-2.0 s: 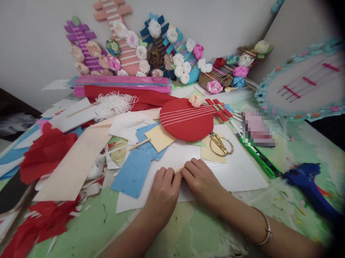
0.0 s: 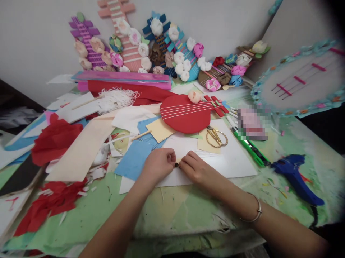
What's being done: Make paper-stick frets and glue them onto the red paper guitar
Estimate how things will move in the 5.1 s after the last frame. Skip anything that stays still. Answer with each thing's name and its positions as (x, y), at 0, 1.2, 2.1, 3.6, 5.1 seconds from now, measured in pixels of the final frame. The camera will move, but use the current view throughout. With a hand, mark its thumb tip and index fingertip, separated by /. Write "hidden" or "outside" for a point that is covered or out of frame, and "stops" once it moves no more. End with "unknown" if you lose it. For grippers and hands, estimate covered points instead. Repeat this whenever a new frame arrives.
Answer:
left hand: (172, 164)/(173, 164) (172, 169)/(173, 171) (168, 164)/(171, 168) (173, 171)/(174, 171) (166, 170)/(170, 170)
right hand: (185, 168)/(183, 170) (184, 166)/(184, 171) (182, 165)/(183, 167) (182, 165)/(184, 169) (186, 161)/(187, 164)

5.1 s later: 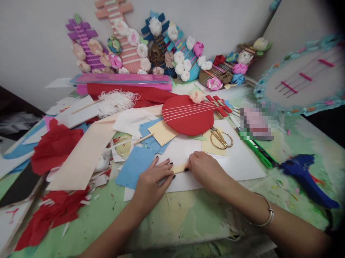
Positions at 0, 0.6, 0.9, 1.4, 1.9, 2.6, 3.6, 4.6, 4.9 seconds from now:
folded yellow paper strip: (178, 168) (181, 168) (182, 168) (182, 166) (182, 163) (186, 163) (185, 159) stops
left hand: (171, 175)/(175, 175) (171, 167)/(176, 167) (171, 167)/(176, 169) (167, 174)/(178, 172) (181, 167)/(185, 165) (182, 164)/(184, 163) (177, 158)/(180, 161) (183, 158)/(180, 164) (181, 157)/(178, 161)
right hand: (191, 164)/(192, 167) (193, 165)/(192, 169) (193, 164)/(192, 170) (194, 167)/(186, 172) (201, 167)/(190, 166) (204, 167)/(195, 167) (200, 163)/(192, 163) (194, 161)/(189, 164) (188, 163)/(186, 164)

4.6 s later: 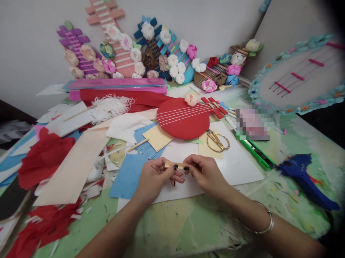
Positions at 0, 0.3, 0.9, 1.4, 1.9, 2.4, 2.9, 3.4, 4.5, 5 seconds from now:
folded yellow paper strip: (178, 166) (178, 164) (179, 168) (177, 167) (175, 165) (174, 167) (174, 165) (171, 169) (169, 171) (172, 170)
left hand: (178, 165)/(175, 170) (176, 163)/(174, 168) (177, 169)/(175, 176) (173, 164)/(169, 173) (171, 160)/(168, 166) (171, 160)/(165, 167) (174, 160)/(171, 165) (170, 161)/(162, 167) (169, 158)/(164, 166) (171, 160)/(169, 164)
right hand: (189, 167)/(185, 171) (183, 170)/(181, 170) (187, 174)/(185, 173) (183, 170)/(180, 174) (183, 169)/(177, 174) (180, 171)/(177, 174) (180, 169)/(180, 175) (176, 176)/(175, 181) (175, 178)/(172, 186) (179, 180)/(175, 186)

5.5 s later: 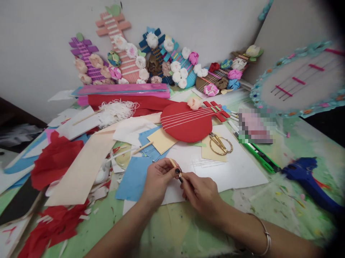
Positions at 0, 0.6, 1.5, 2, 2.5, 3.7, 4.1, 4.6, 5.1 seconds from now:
folded yellow paper strip: (178, 170) (182, 168) (177, 167) (178, 169) (183, 171) (185, 175) (186, 176) (184, 174) (183, 172)
blue hot glue gun: (305, 176) (305, 176) (305, 176) (304, 174) (317, 203) (215, 188) (215, 188) (216, 190) (217, 192)
left hand: (182, 168)/(179, 170) (183, 170)/(182, 167) (177, 167)/(176, 164) (178, 168)/(176, 166) (181, 170)/(180, 169) (185, 175)/(184, 172) (186, 176)/(185, 173) (184, 173)/(182, 172) (181, 171)/(180, 170)
right hand: (185, 181)/(180, 183) (189, 179)/(182, 175) (273, 175)/(277, 168) (292, 180)/(310, 185) (283, 200)/(256, 200) (205, 196)/(212, 215) (205, 196)/(213, 214) (205, 198)/(214, 218) (206, 200)/(215, 220)

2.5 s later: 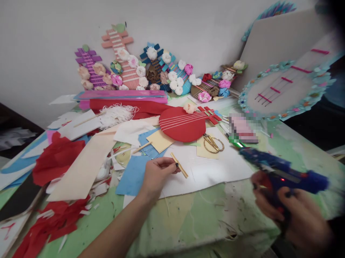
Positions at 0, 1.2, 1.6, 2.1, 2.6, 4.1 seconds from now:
blue hot glue gun: (281, 178) (206, 176) (207, 176) (207, 177) (209, 179) (214, 188)
right hand: (261, 182)/(241, 186) (199, 185)/(205, 203) (199, 186)/(206, 202) (199, 187)/(207, 205) (200, 188)/(208, 207) (206, 200)/(207, 206)

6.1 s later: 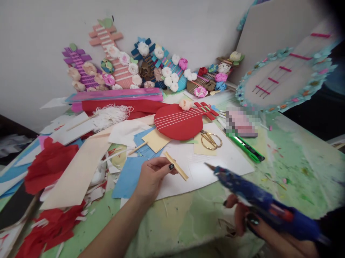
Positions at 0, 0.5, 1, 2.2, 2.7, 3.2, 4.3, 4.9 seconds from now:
blue hot glue gun: (264, 206) (215, 197) (212, 194) hidden (284, 165) hidden (206, 189) (211, 195)
left hand: (175, 166)/(173, 164) (176, 168)/(174, 167) (177, 168)/(175, 167) (174, 164)/(172, 162) (174, 164)/(172, 162) (176, 168)/(174, 167) (177, 170)/(174, 171) (173, 165)/(170, 164)
right hand: (239, 212)/(227, 203) (213, 209)/(207, 203) (210, 203)/(203, 200) unknown

